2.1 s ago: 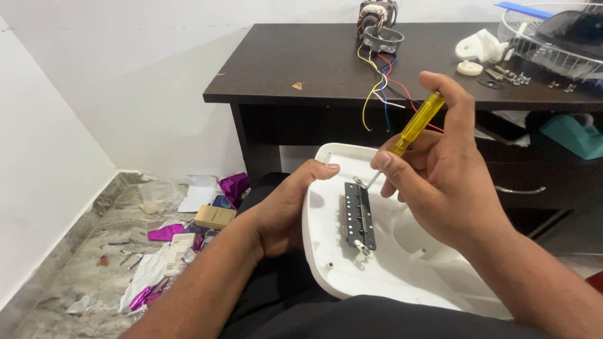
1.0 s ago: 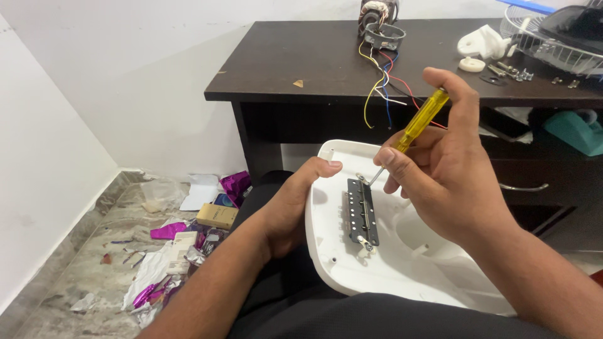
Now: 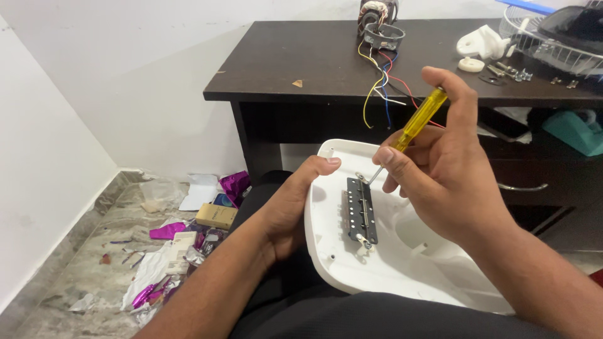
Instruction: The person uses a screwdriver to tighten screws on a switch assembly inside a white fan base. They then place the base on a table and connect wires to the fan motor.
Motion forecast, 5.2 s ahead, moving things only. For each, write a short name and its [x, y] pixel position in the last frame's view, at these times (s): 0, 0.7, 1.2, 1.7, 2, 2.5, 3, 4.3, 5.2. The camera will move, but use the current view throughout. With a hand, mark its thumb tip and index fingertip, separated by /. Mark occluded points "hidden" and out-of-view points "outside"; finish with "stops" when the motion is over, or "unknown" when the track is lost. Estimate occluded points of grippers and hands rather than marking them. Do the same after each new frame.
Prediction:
yellow screwdriver: [415, 125] [415, 127] [419, 128] [418, 125] [417, 126] [419, 129] [422, 129] [414, 132] [450, 122]
white fan base: [394, 236] [395, 238] [396, 239] [397, 238] [396, 238] [397, 240] [397, 237] [398, 236] [405, 229]
left hand: [331, 160]/[351, 182] [333, 159]/[359, 189] [333, 157]/[342, 190] [333, 164]/[358, 196] [332, 164]/[359, 187] [333, 166]/[345, 189] [334, 159]/[358, 186] [331, 157]/[361, 180] [327, 155]/[356, 170]
right hand: [386, 151]/[432, 81] [386, 153]/[430, 83] [388, 151]/[434, 81] [391, 153]/[435, 82] [391, 153]/[435, 84] [392, 153]/[435, 83] [394, 153]/[439, 84] [409, 131]/[430, 84] [420, 125]/[445, 76]

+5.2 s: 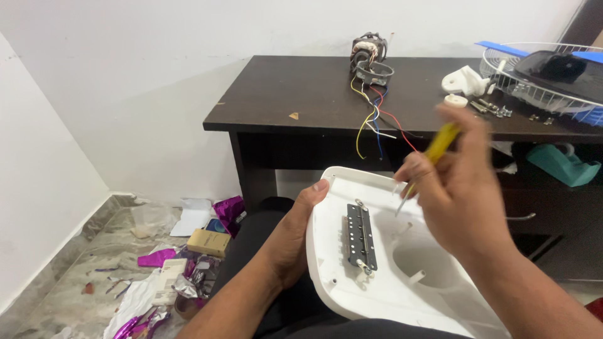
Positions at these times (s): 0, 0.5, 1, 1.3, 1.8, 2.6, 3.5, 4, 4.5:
yellow screwdriver: [432, 155] [391, 190] [396, 190] [433, 197] [460, 133] [518, 133] [432, 132] [434, 136] [475, 93]
white fan base: [396, 256] [398, 256] [401, 260] [403, 251] [405, 252] [405, 251] [403, 251] [402, 252] [393, 236]
left hand: [320, 185]/[348, 198] [322, 184]/[351, 200] [327, 185]/[351, 198] [328, 183]/[352, 192] [329, 183]/[349, 191] [327, 185]/[350, 195] [327, 186]/[349, 191] [330, 187]/[344, 174] [300, 184]/[336, 186]
right hand: [406, 158]/[426, 114] [367, 201]/[372, 177] [377, 199]/[376, 176] [425, 158]/[416, 153] [466, 134]/[492, 140] [493, 138]/[518, 120] [450, 144]/[451, 126] [442, 158]/[444, 134] [468, 101]/[470, 81]

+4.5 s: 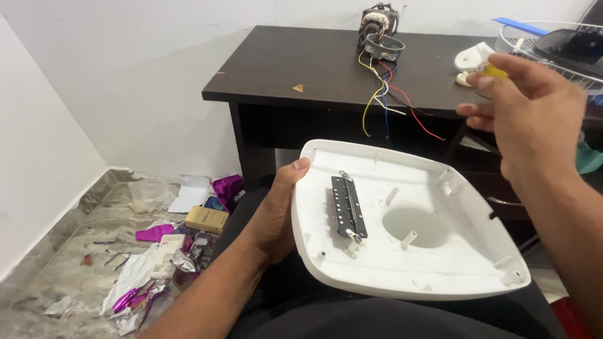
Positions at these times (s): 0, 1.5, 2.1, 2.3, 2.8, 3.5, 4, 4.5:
yellow screwdriver: [493, 72] [414, 73] stops
white fan base: [398, 220] [387, 241] [383, 233] [382, 232] [384, 233] [393, 230] [392, 245] [392, 235]
left hand: [303, 163]/[340, 168] [300, 163]/[342, 170] [303, 162]/[351, 177] [306, 163]/[355, 172] [312, 163]/[359, 173] [312, 162]/[350, 181] [310, 168]/[348, 180] [314, 165]/[353, 178]
right hand: [485, 80]/[488, 59] [330, 202]/[332, 164] [342, 266]/[344, 154] [345, 263]/[348, 153] [349, 264]/[349, 155] [353, 267]/[344, 194] [366, 223]/[339, 220] [416, 167]/[396, 159]

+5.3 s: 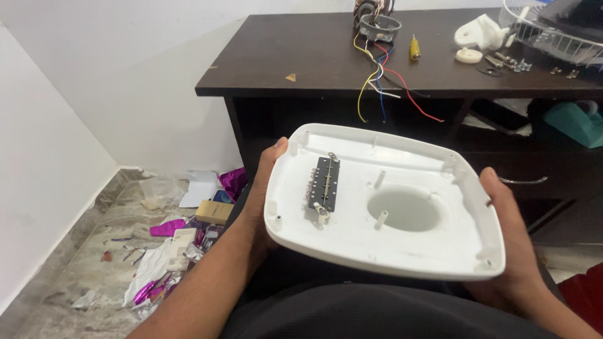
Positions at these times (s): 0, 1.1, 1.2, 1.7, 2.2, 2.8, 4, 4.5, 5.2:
white fan base: [383, 202] [376, 179] [379, 179] [381, 177] [383, 178] [238, 95] [280, 0] [304, 39] [294, 39]
left hand: [283, 141]/[332, 150] [268, 136]/[321, 144] [268, 138]/[319, 147] [264, 136]/[323, 143] [276, 143]/[320, 148] [203, 130]/[236, 120] [252, 14]/outside [307, 94]/[302, 41] [316, 74]/[309, 39]
right hand: [484, 181]/[441, 184] [375, 230]/[388, 193] [376, 231]/[385, 182] [378, 229]/[388, 178] [419, 216]/[425, 192] [434, 195]/[428, 175] [441, 188]/[425, 183] [438, 169]/[431, 155] outside/[412, 18]

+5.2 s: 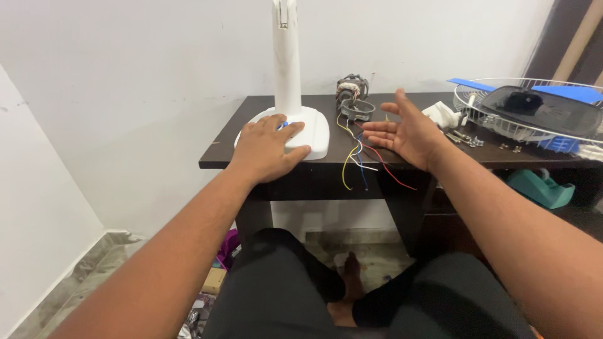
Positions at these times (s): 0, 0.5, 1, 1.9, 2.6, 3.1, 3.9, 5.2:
white fan base: [288, 124] [288, 109] [292, 106] [291, 105] [288, 108] stops
round metal motor end cover: [358, 110] [358, 110] [358, 110] [358, 110] [350, 112] [354, 116] [358, 116] [371, 115]
left hand: [306, 152]/[300, 123] [302, 133]/[302, 110] [299, 124]/[284, 83] [286, 106]/[277, 91] [286, 110]/[280, 94] [286, 111]/[280, 96] [286, 112]/[282, 98] [369, 120]/[363, 123]
right hand: [401, 91]/[383, 108] [395, 98]/[381, 112] [383, 111]/[381, 118] [366, 130]/[365, 128] [350, 129]/[351, 116] [353, 130]/[357, 111] [366, 125]/[362, 110] [379, 92]/[378, 109]

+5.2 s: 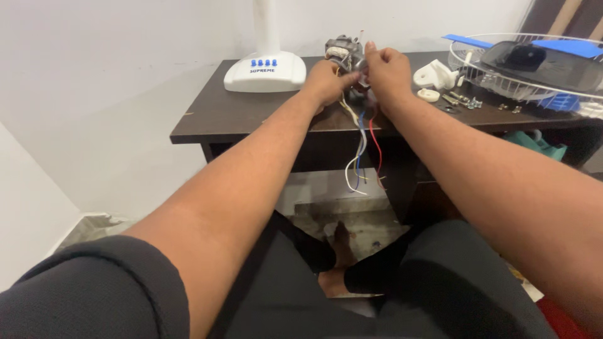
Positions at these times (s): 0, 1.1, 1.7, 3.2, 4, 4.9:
fan motor with wires: [343, 55] [349, 61] [347, 72] [344, 65] [346, 65] [347, 70]
round metal motor end cover: [361, 72] [358, 57] [352, 55] [319, 69] [312, 78] [323, 83]
left hand: [358, 78]/[352, 82] [333, 68]/[333, 70] [325, 66]/[328, 77] [337, 69]/[318, 57] [298, 78]/[293, 64] [312, 81]/[309, 69]
right hand: [369, 44]/[368, 65] [358, 51]/[370, 39] [354, 48]/[370, 39] [360, 70]/[347, 68] [348, 93]/[346, 84] [372, 70]/[366, 65]

